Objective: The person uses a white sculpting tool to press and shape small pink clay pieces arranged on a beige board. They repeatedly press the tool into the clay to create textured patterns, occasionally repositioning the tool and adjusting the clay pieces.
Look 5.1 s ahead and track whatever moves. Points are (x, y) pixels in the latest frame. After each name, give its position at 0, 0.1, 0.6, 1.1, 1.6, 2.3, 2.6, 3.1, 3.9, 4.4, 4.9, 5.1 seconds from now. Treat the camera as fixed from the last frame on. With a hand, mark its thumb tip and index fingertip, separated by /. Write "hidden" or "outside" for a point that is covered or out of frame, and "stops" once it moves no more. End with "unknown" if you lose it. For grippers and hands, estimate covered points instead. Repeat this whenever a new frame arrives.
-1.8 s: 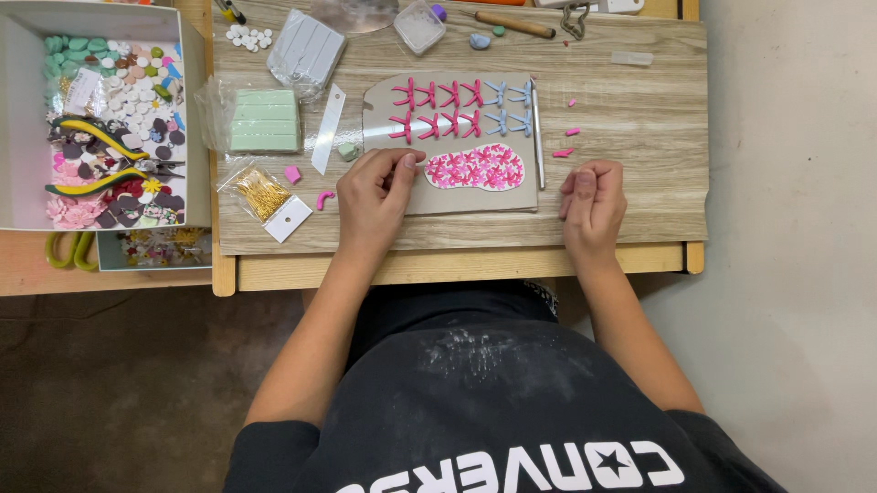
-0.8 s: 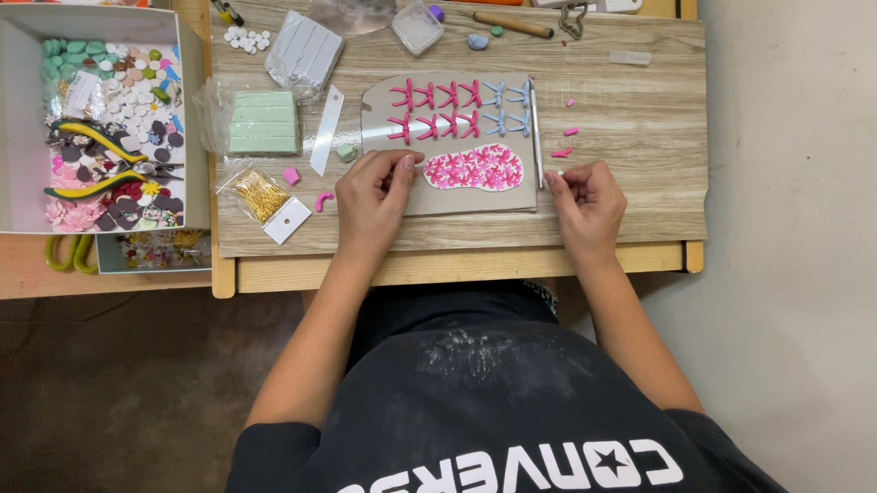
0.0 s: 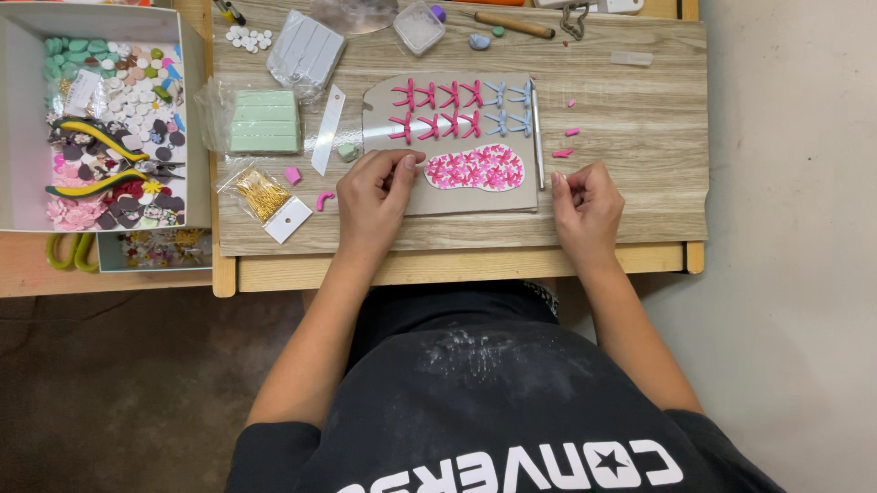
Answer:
small pale green clay strand: (565, 177) (565, 171) (544, 196) (549, 190) (555, 182) hidden hidden hidden hidden (547, 200) (553, 201) (557, 191)
right hand: (558, 175)/(569, 188) (561, 170)/(571, 182) (572, 206)/(572, 175) (551, 190)/(554, 187) (559, 182)/(561, 179) (556, 209)/(557, 191) (551, 230)/(554, 202) (543, 213)/(555, 176) (543, 221)/(545, 182) (550, 234)/(547, 201) (559, 238)/(557, 203) (563, 214)/(562, 180)

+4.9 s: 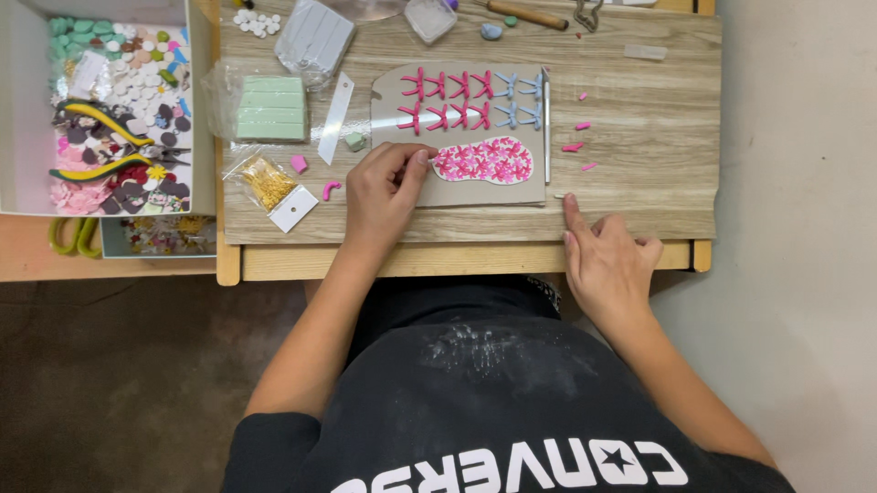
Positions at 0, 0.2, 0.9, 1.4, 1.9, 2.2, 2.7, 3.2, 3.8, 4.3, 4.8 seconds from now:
right hand: (566, 235)/(565, 199) (572, 210)/(572, 176) (573, 234)/(575, 198) (568, 194)/(569, 189) (589, 212)/(566, 186) (587, 221)/(564, 193) (585, 219)/(558, 183) (591, 237)/(559, 205) (606, 239)/(573, 206) (597, 233)/(569, 201) (611, 215)/(578, 182)

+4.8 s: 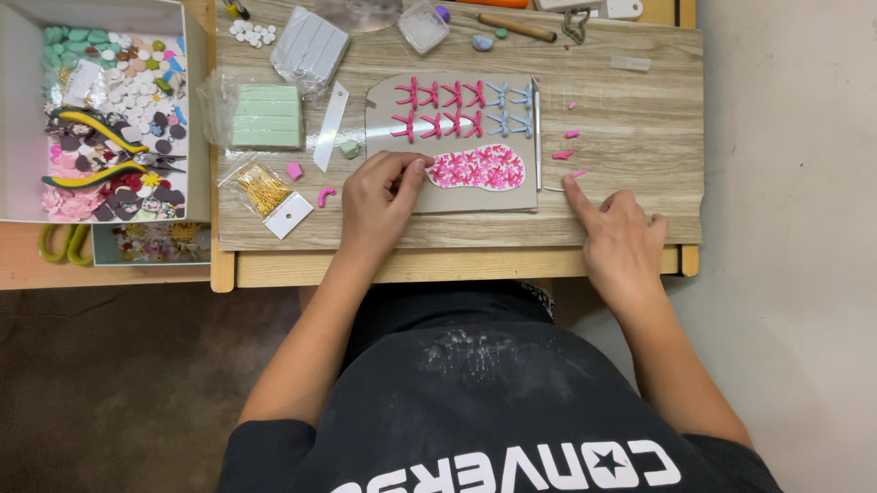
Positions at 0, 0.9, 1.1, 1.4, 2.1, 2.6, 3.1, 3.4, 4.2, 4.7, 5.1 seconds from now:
silver craft knife: (537, 136) (537, 136) (537, 136) (537, 136) (537, 136) (537, 136) (537, 136) (537, 136) (543, 135) (583, 126) (610, 217)
right hand: (602, 219)/(570, 188) (603, 227)/(578, 192) (611, 220)/(588, 187) (602, 223)/(577, 199) (588, 218)/(567, 200) (577, 212)/(556, 202) (579, 206)/(557, 201) (564, 196)/(555, 204) (538, 131)/(555, 134) (579, 119)/(591, 111) (591, 204)/(597, 201)

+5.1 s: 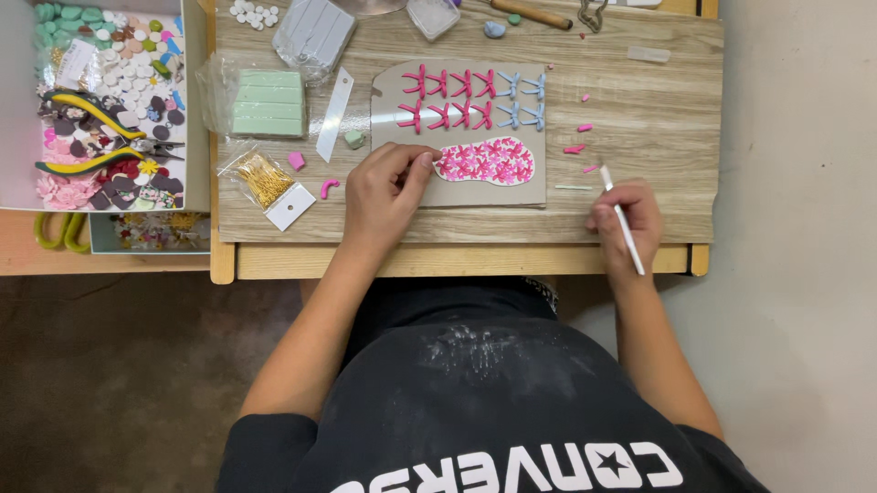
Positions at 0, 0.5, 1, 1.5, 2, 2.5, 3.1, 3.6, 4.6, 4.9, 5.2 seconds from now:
silver craft knife: (621, 216) (582, 246) (579, 243) (575, 246) (577, 244) (577, 243) (591, 242) (588, 220) (594, 205) stops
right hand: (602, 202)/(608, 199) (563, 216)/(574, 229) (564, 213)/(572, 227) (558, 216)/(566, 231) (564, 215)/(571, 228) (563, 214)/(571, 227) (572, 213)/(586, 225) (558, 203)/(571, 195) (559, 194)/(573, 190) stops

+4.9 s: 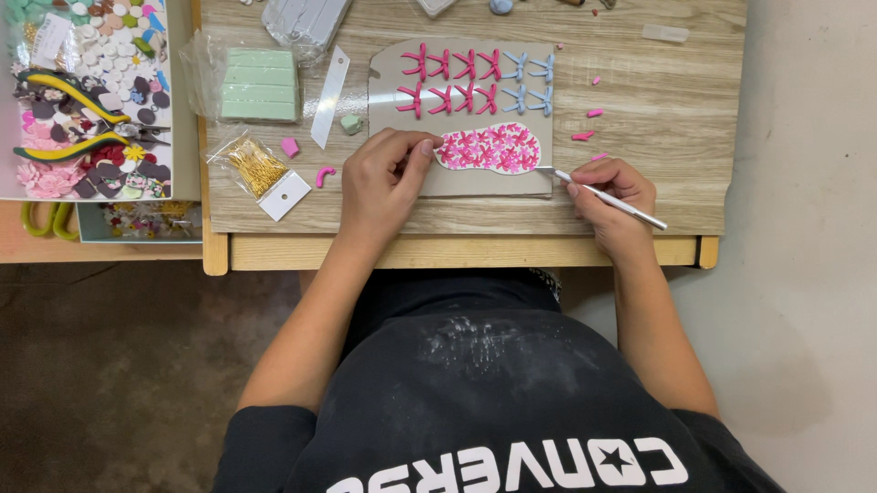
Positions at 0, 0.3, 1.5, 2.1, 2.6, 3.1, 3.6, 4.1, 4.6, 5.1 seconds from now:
silver craft knife: (602, 196) (602, 196) (592, 235) (588, 234) (605, 226) (586, 206) (585, 201) (584, 200) (625, 218) (593, 238)
right hand: (565, 184)/(579, 180) (567, 182)/(580, 179) (574, 203)/(582, 216) (570, 203)/(579, 216) (578, 197)/(595, 198) (554, 190)/(571, 186) (551, 187)/(566, 183) (549, 189)/(564, 185) (591, 192)/(607, 185) (569, 203)/(576, 211)

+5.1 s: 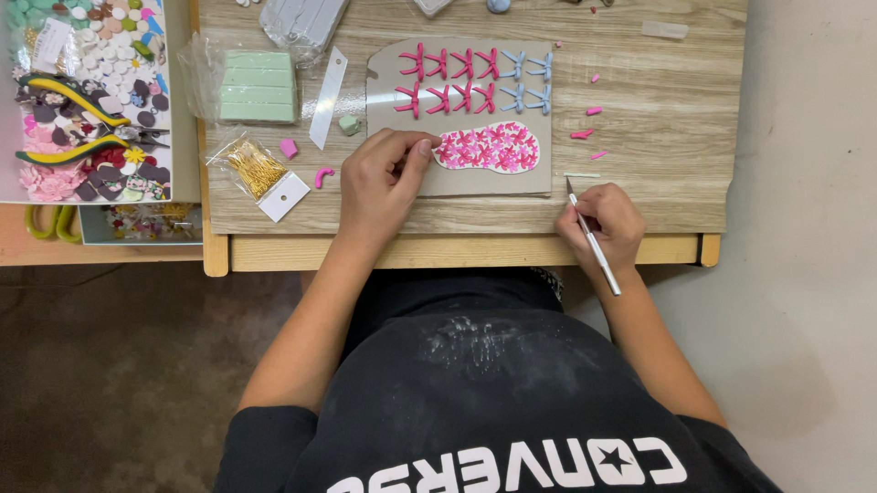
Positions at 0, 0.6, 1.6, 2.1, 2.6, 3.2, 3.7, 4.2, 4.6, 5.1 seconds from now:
silver craft knife: (592, 237) (587, 235) (543, 242) (528, 238) (525, 237) (566, 241) (606, 239) (590, 235) (588, 234) (577, 236)
right hand: (569, 203)/(575, 210) (568, 202)/(572, 209) (532, 199)/(539, 210) (521, 198)/(522, 210) (521, 198)/(521, 211) (548, 200)/(556, 204) (580, 202)/(589, 212) (570, 202)/(576, 211) stops

